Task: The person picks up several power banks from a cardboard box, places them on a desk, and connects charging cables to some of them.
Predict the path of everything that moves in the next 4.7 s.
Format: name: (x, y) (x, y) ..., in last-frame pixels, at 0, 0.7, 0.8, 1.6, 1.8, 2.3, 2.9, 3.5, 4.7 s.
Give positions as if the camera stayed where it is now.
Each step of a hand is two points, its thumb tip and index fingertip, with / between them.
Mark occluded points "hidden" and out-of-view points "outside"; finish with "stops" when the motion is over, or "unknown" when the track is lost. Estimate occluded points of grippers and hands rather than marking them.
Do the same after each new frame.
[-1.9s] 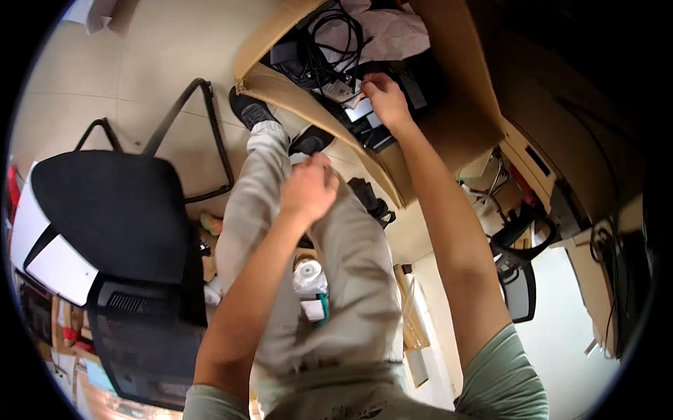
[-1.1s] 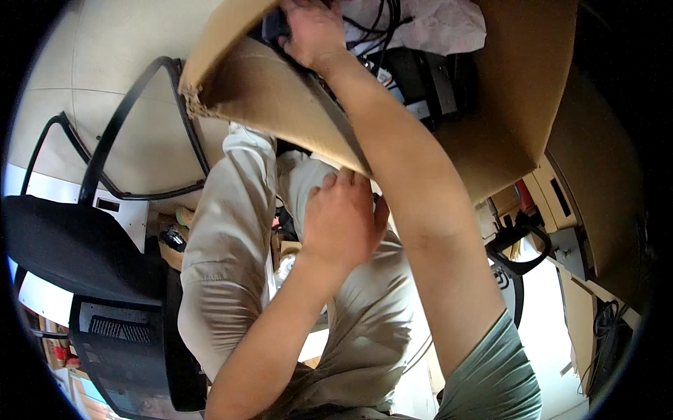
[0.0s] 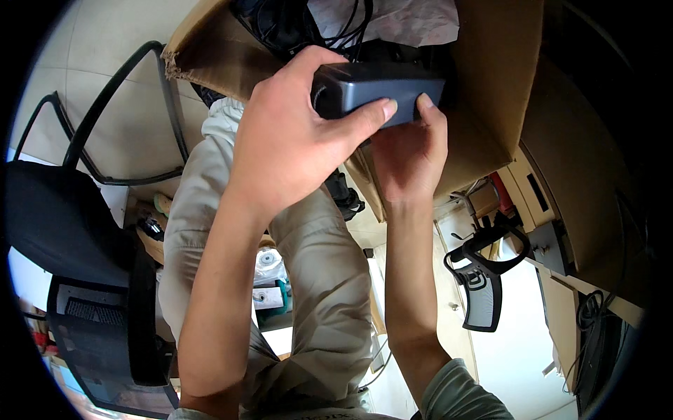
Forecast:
gray power bank with strap: (379, 92) (360, 48) (365, 57) (349, 231) (349, 227) (353, 203) (335, 194) (313, 182) (327, 175)
gray power bank with strap: hidden hidden hidden hidden hidden hidden hidden outside (390, 112)
crumpled pale paper sheet: (394, 21) (394, 21) (394, 21) (355, 26) (354, 44) (347, 61) (337, 2) stops
coiled black cable: (326, 25) hidden hidden (314, 27) (312, 34) (308, 20) stops
left hand: (388, 112)/(349, 83) (382, 75)/(325, 14) (379, 76)/(327, 19) (380, 232)/(353, 200) (383, 235)/(357, 201) (339, 216)/(324, 181) (319, 217)/(307, 179) (326, 199)/(311, 160) (318, 193)/(303, 156)
right hand: (429, 93)/(403, 75) (384, 73)/(342, 73) (379, 75)/(341, 73) (345, 34)/(364, 7) (342, 66)/(356, 43) (331, 73)/(339, 70) outside (430, 7)/(440, 3) (434, 83)/(366, 61)

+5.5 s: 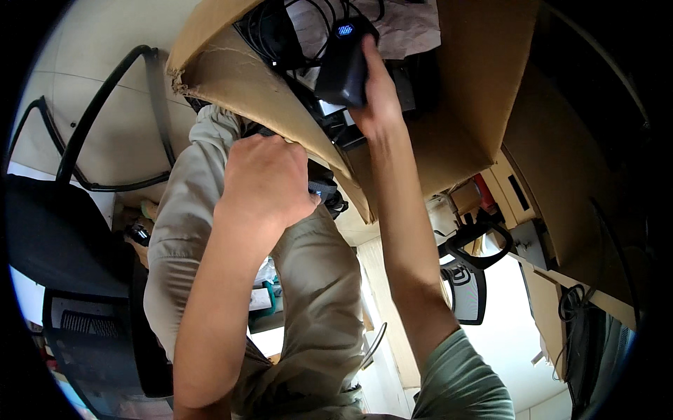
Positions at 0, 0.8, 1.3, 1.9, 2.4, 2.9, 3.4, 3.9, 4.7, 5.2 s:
gray power bank with strap: (318, 183) (299, 186) (289, 183) (289, 182) (297, 177) (304, 176) (307, 175) (316, 171) (305, 172) (302, 173)
gray power bank with green display: hidden hidden hidden hidden (346, 9) (298, 30) (259, 30) (253, 26) (243, 19) (243, 19)
crumpled pale paper sheet: (384, 26) (384, 26) (384, 26) (384, 26) (384, 26) (384, 26) (384, 26) (384, 26) (353, 34) (312, 45)
left hand: (290, 203)/(273, 168) (292, 201)/(281, 165) (274, 204)/(266, 160) (287, 196)/(276, 152) (286, 193)/(271, 160) (291, 195)/(275, 160) (289, 195)/(272, 157) (297, 190)/(281, 159) (292, 189)/(270, 160) (293, 189)/(274, 155)
right hand: (341, 35)/(315, 42) outside outside outside outside/(373, 6) (345, 9)/(342, 34) outside/(285, 15) outside (408, 22)/(423, 17) (340, 40)/(353, 24)

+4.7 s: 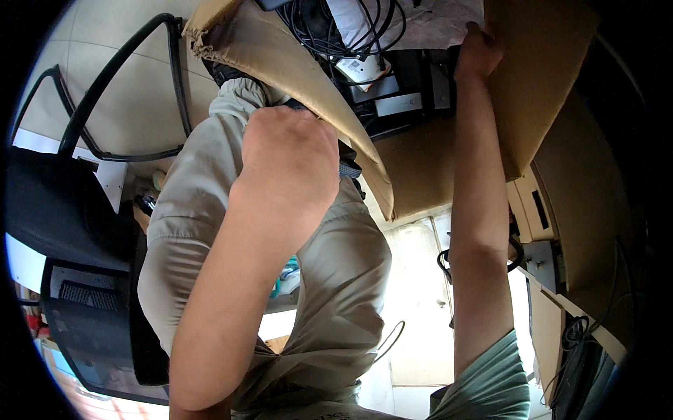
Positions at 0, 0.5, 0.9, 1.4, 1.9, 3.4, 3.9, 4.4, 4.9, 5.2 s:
gray power bank with strap: (346, 161) (343, 162) (336, 165) (339, 164) (336, 165) (344, 162) (338, 162) (329, 156) (324, 147) (327, 148)
gray power bank with scuffed screen: hidden hidden hidden hidden hidden hidden hidden (470, 54) (406, 196) (411, 199)
crumpled pale paper sheet: (415, 23) (374, 24) (420, 43) stops
left hand: (329, 177)/(309, 143) (331, 178)/(315, 138) (320, 182)/(310, 137) (312, 189)/(311, 139) (316, 188)/(317, 136) (323, 177)/(315, 136) (320, 175)/(307, 137) (320, 172)/(306, 135) (314, 166)/(300, 126) (317, 167)/(304, 129)
right hand: (467, 22)/(481, 20) (394, 27)/(408, 13) (428, 8)/(446, 4) (449, 6)/outside (445, 6)/outside (426, 85)/(436, 71) (430, 44)/(446, 32) (450, 56)/(481, 58) (463, 198)/(418, 153) (460, 179)/(389, 171)

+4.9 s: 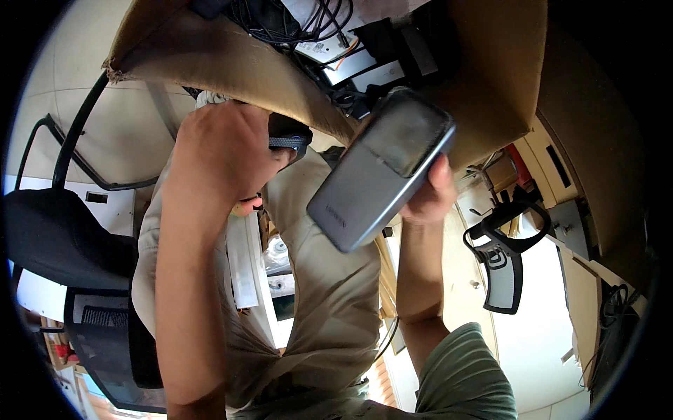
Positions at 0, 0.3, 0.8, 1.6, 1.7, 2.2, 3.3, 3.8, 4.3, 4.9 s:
gray power bank with strap: (287, 134) (290, 135) (299, 139) (299, 142) (297, 143) (299, 144) (299, 141) (309, 186) outside hidden
gray power bank with scuffed screen: (381, 168) (384, 169) (372, 168) (374, 145) (374, 143) (376, 138) (368, 133) (385, 171) (366, 161) (375, 161)
left hand: (281, 156)/(260, 119) (284, 156)/(263, 121) (284, 159)/(263, 121) (283, 161)/(268, 123) (281, 161)/(267, 123) (280, 161)/(265, 128) (283, 158)/(269, 121) (344, 180)/(301, 152) outside (365, 110)/(360, 75)
right hand: (447, 157)/(388, 119) (437, 136)/(353, 144) (407, 117)/(323, 142) (407, 97)/(329, 124) (406, 95)/(328, 128) (408, 89)/(327, 137) (406, 88)/(321, 124) (411, 150)/(380, 143) (391, 140)/(361, 133) (404, 139)/(367, 145)

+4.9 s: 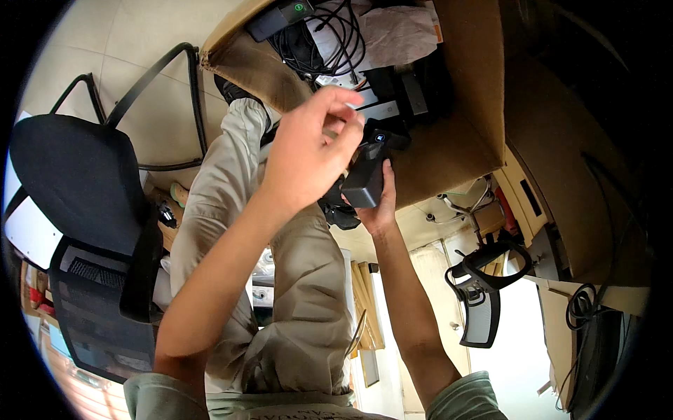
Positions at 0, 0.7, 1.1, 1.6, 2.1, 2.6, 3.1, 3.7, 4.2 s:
gray power bank with scuffed screen: (365, 176) (322, 196) (313, 210) (321, 220) (349, 245) (347, 291) (332, 283) (342, 264) (332, 252)
dark power bank with loop cable: (385, 132) (385, 132) (354, 127) (394, 140) (378, 178) (376, 226) (331, 206) (338, 183) (321, 172)
pair of dark power banks with straps: hidden hidden hidden hidden hidden hidden (405, 118) (383, 126) (400, 119)
left hand: (357, 124)/(358, 102) (354, 197)/(330, 179) (340, 215)/(308, 195) (366, 235)/(354, 202) (390, 244)/(407, 243) (393, 302)/(374, 293) (372, 288)/(343, 276) (384, 258)/(362, 250) (363, 250)/(334, 236)
right hand: (391, 161)/(361, 163) (391, 165)/(388, 167) (359, 135)/(356, 120) (404, 150)/(402, 151) (420, 270)/(401, 259) (354, 326)/(353, 314) (402, 128)/(412, 110) (367, 147)/(383, 139) (408, 137)/(428, 122)

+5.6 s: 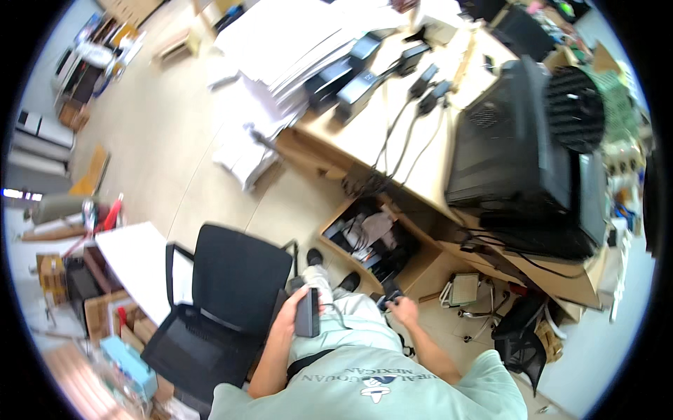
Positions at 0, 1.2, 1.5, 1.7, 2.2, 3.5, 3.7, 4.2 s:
gray power bank with scuffed screen: (307, 312) (260, 152) (265, 142) (278, 145) (327, 139) (341, 102) (329, 106) (312, 120)
dark power bank with loop cable: (294, 287) (283, 129) (291, 116) (306, 121) (359, 123) (393, 147) (409, 146) (400, 144)
pair of dark power banks with straps: (388, 293) (437, 166) (448, 151) (444, 155) (441, 164) stops
left hand: (303, 287)/(319, 294) (282, 130)/(287, 153) (289, 120)/(295, 144) (306, 125)/(309, 149) (358, 123)/(355, 150) (358, 105)/(364, 114) (350, 101)/(351, 110) (332, 111)/(331, 114)
right hand: (386, 303)/(394, 305) (458, 169)/(466, 174) (465, 162)/(473, 166) (459, 162)/(466, 166) (452, 162)/(451, 166) (381, 142)/(396, 148) (397, 143)/(411, 150) (387, 143)/(404, 149)

